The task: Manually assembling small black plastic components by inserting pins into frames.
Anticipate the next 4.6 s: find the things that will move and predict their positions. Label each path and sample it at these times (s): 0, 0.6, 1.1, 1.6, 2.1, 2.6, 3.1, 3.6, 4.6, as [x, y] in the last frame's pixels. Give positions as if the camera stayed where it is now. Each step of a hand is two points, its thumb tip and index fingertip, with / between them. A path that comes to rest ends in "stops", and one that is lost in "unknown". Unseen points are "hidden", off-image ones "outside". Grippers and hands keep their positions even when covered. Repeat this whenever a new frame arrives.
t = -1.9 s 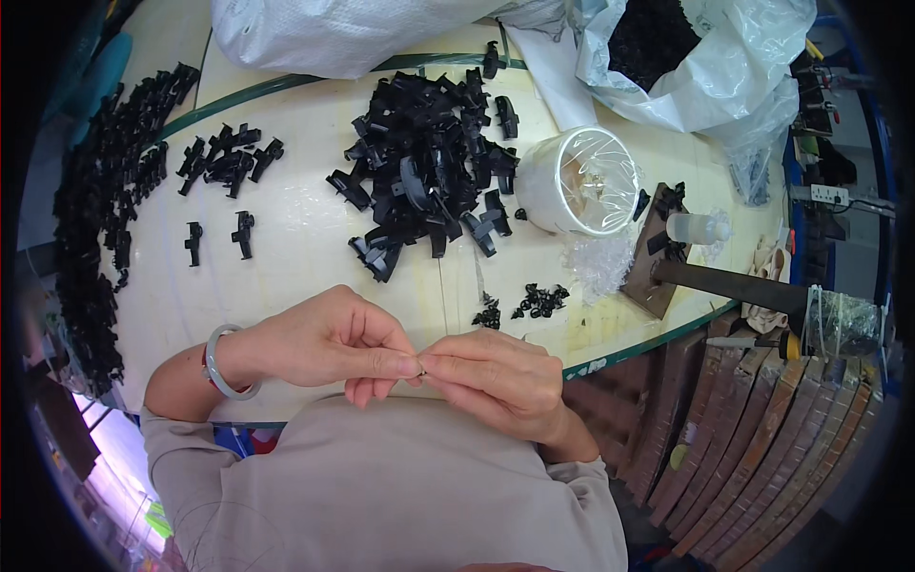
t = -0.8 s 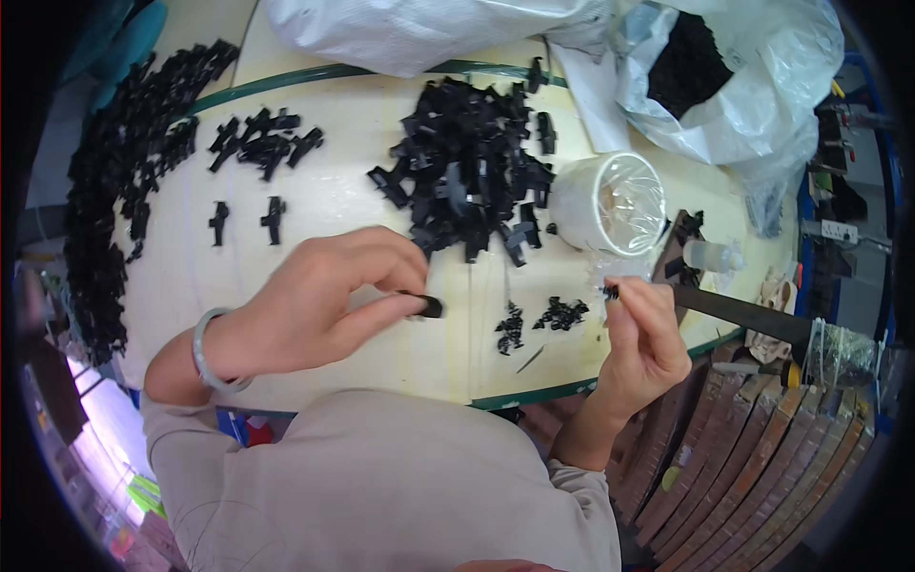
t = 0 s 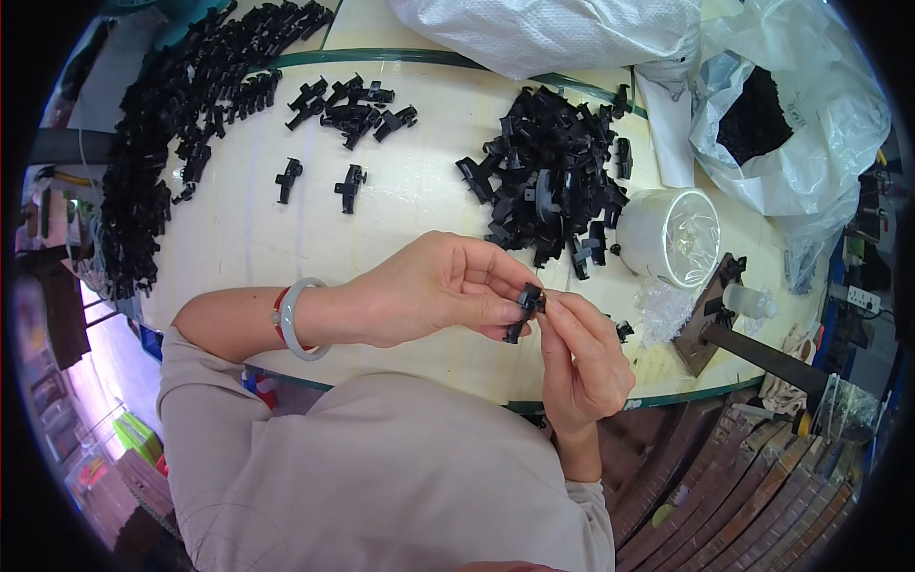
black plastic frame: [525, 310] [459, 280] [433, 251] [403, 217] stops
black plastic frame: hidden [499, 261] [499, 261] [499, 261] [512, 273] [525, 284] [550, 304] [539, 304] [533, 321]
small black pin: hidden hidden hidden [541, 346] [615, 325] [687, 257] [672, 298] [575, 318] [547, 314]
left hand: [517, 310]/[537, 291] [441, 279]/[466, 256] [436, 267]/[470, 243] [530, 350]/[532, 349] [501, 259]/[503, 226] [483, 315]/[477, 303] [509, 299]/[519, 295] [526, 300]/[545, 303] [518, 324]/[524, 318]
right hand: [540, 318]/[556, 295] [596, 327]/[636, 296] [570, 319]/[575, 307] [535, 358]/[549, 338] [608, 336]/[627, 324] [685, 273]/[699, 259] [663, 311]/[681, 296] [564, 331]/[584, 316] [540, 327]/[559, 310]

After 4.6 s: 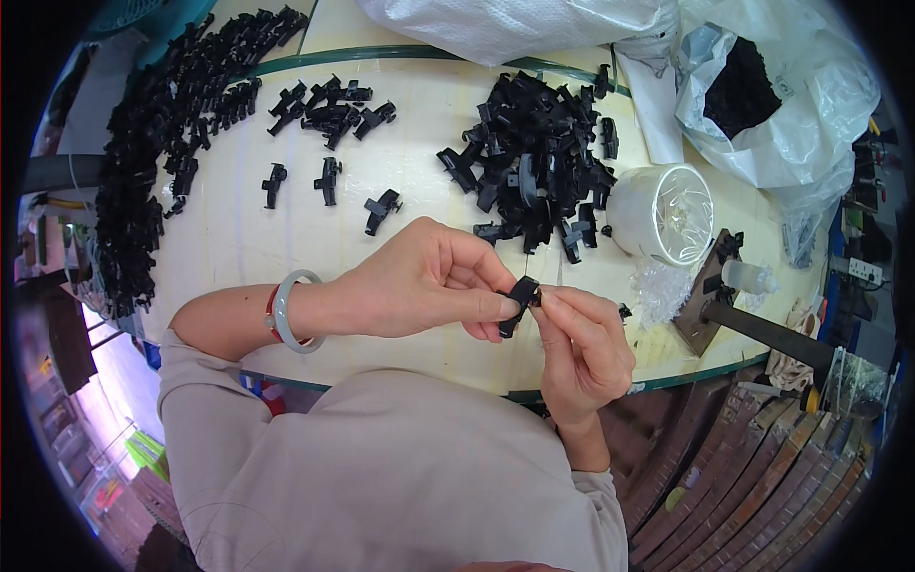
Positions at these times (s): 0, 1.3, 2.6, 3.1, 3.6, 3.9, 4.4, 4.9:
black plastic frame: [519, 305] [353, 193] stops
black plastic frame: [493, 232] [493, 232] hidden [496, 228] [501, 236] [513, 258] [526, 277] [524, 283]
small black pin: hidden [546, 313] hidden [679, 225] [629, 285] [587, 296] [556, 312] [544, 281]
left hand: [507, 309]/[514, 303] [538, 321]/[526, 327] [490, 271]/[496, 238] [474, 245]/[477, 213] [480, 256]/[479, 228] [490, 258]/[513, 250] [512, 268]/[543, 226] [515, 266]/[539, 252]
right hand: [531, 311]/[547, 292] [553, 329]/[560, 318] [620, 310]/[639, 295] [683, 244]/[691, 227] [622, 297]/[641, 280] [580, 305]/[597, 288] [546, 320]/[565, 303] [540, 298]/[562, 278]

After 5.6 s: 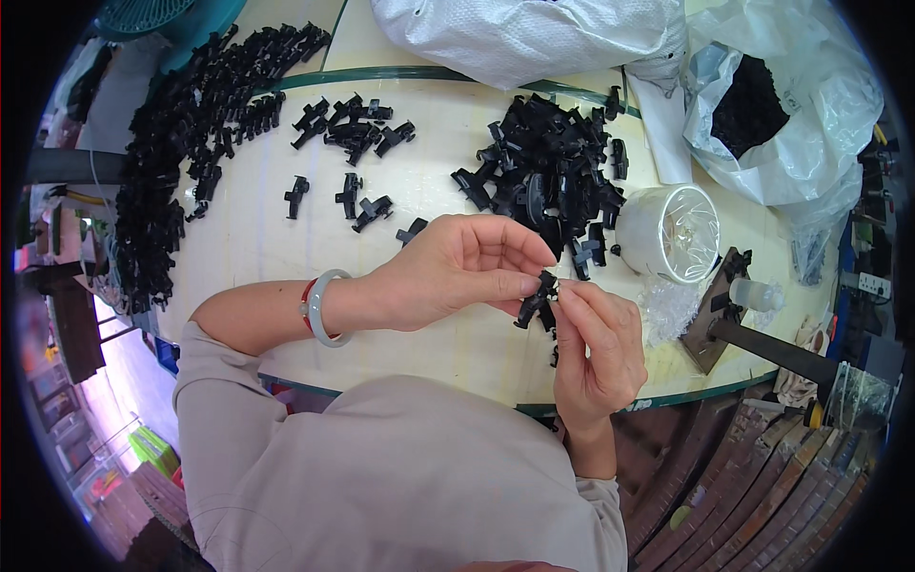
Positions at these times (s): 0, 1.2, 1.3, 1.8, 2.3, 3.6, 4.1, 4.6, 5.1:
black plastic frame: [536, 299] [375, 211] stops
black plastic frame: [548, 317] [548, 317] [548, 317] [548, 317] [548, 320] [556, 321] [550, 325] [475, 268] [442, 237]
small black pin: hidden [570, 340] [547, 351] [526, 395] [689, 252] [578, 313] [565, 314] hidden hidden
left hand: [531, 284]/[550, 263] [494, 354]/[514, 336] [529, 370]/[538, 364] [527, 392]/[505, 408] [513, 314]/[539, 299] [548, 309]/[570, 303] [547, 314]/[563, 309] [462, 273]/[480, 252] [481, 307]/[502, 284]
right hand: [551, 309]/[567, 290] [576, 350]/[587, 338] [547, 364]/[558, 350] [537, 399]/[539, 384] [690, 269]/[702, 254] [576, 324]/[591, 307] [567, 329]/[572, 314] [626, 329]/[639, 308] [576, 353]/[582, 340]

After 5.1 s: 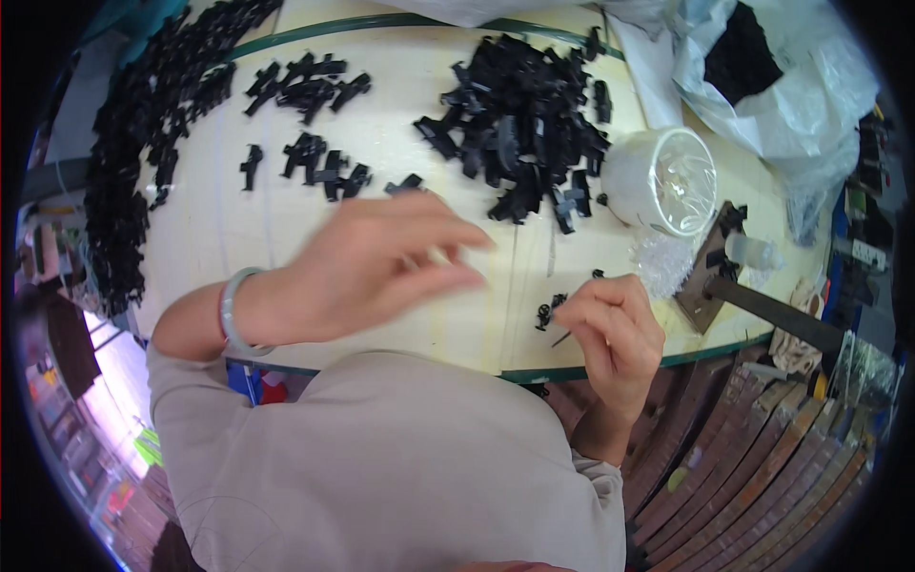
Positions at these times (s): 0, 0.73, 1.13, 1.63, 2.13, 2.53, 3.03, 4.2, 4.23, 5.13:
black plastic frame: [435, 137] [435, 137] [443, 134] [439, 144] [435, 154] [486, 177] [522, 273] [493, 254] [483, 255] [390, 193]
small black pin: hidden [540, 302] [683, 237] [677, 200] [683, 256] [636, 289] [546, 270] [510, 248] [501, 254] hidden
left hand: [454, 268]/[476, 242] [535, 302]/[532, 308] [442, 155]/[454, 123] [440, 154]/[443, 134] [421, 164]/[442, 124] [452, 178]/[472, 163] [511, 269]/[536, 250] [476, 258]/[494, 237] [466, 258]/[483, 237] [536, 320]/[540, 324]
right hand: [563, 314]/[569, 300] [536, 318]/[547, 293] [677, 250]/[695, 239] [684, 216]/[693, 202] [675, 271]/[692, 252] [614, 301]/[643, 285] [546, 283]/[566, 268] [609, 278]/[640, 248] [630, 279]/[663, 249] [555, 344]/[544, 331]

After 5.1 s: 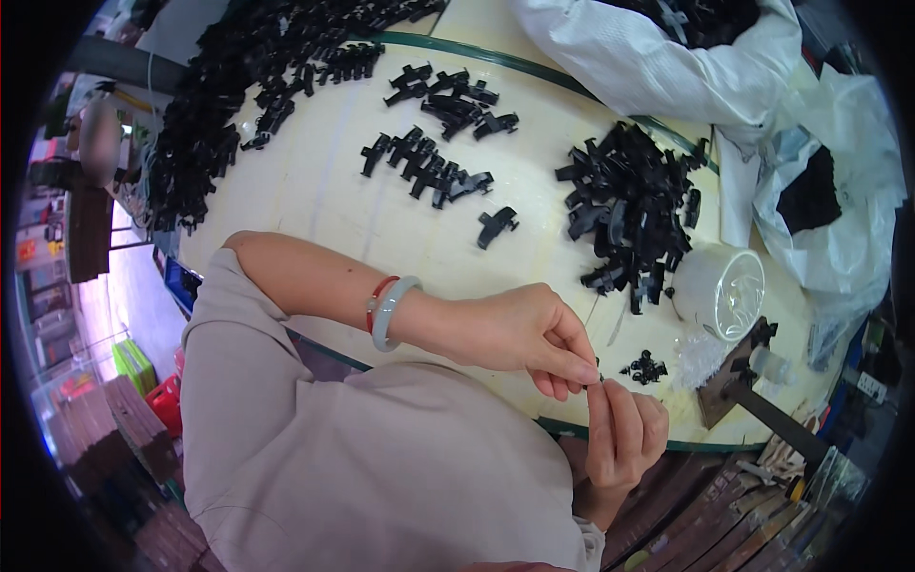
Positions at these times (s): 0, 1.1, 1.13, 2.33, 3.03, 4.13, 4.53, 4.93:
black plastic frame: hidden hidden hidden hidden [550, 246] [612, 329] stops
black plastic frame: [402, 147] [389, 131] [389, 131] hidden hidden hidden hidden hidden
bunch of black plastic frames: [450, 102] [439, 89] [437, 89] [420, 67] stops
small black pin: [600, 378] [617, 354] [617, 355] [631, 360] [735, 305] [623, 334] [613, 331] [609, 326]
left hand: [593, 375]/[590, 380] [483, 186]/[509, 161] [470, 177]/[497, 152] [550, 257]/[562, 226] [560, 243]/[583, 235] [600, 328]/[621, 315] stops
right hand: [596, 401]/[595, 386] [616, 366]/[631, 355] [614, 366]/[629, 355] [624, 366]/[643, 359] [728, 323]/[742, 309] [619, 345]/[643, 331] [612, 346]/[636, 328] [611, 338]/[632, 323]

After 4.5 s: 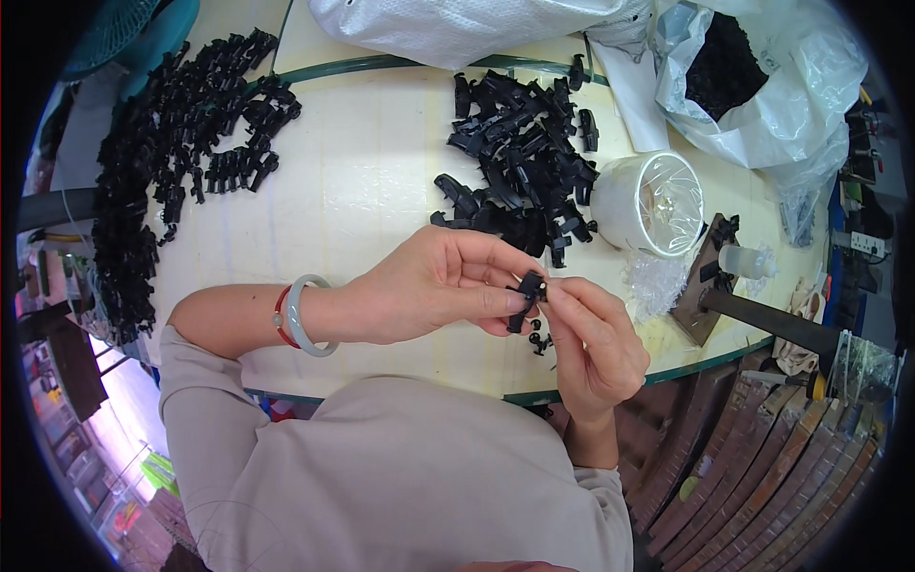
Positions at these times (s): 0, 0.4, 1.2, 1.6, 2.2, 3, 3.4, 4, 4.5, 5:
black plastic frame: [525, 300] [523, 296] [336, 179] [336, 179] [336, 179] [336, 179] [336, 179] [336, 179] [336, 179] hidden
black plastic frame: hidden hidden [445, 238] [445, 238] [467, 262] [497, 294] [503, 308] [478, 292] [454, 303] hidden
small black pin: [542, 292] [539, 288] [347, 167] [347, 167] [347, 167] [347, 167] [347, 167] [347, 167] hidden hidden
small black pin: hidden hidden [582, 314] [525, 332] [553, 321] [668, 246] [537, 303] [563, 291] [583, 271] [740, 112]
left hand: [517, 302]/[542, 279] [514, 300]/[538, 274] [330, 205]/[330, 167] [495, 335]/[505, 323] [477, 313]/[488, 287] [470, 301]/[472, 285] [483, 321]/[501, 291] [477, 284]/[517, 264] [475, 274]/[511, 279] [579, 111]/[586, 97]
right hand: [545, 308]/[558, 284] [542, 300]/[551, 280] [560, 325]/[576, 317] [510, 342]/[547, 319] [558, 330]/[570, 313] [669, 263]/[681, 248] [542, 314]/[556, 297] [569, 303]/[565, 280] [590, 297]/[595, 277] [754, 131]/[754, 120]

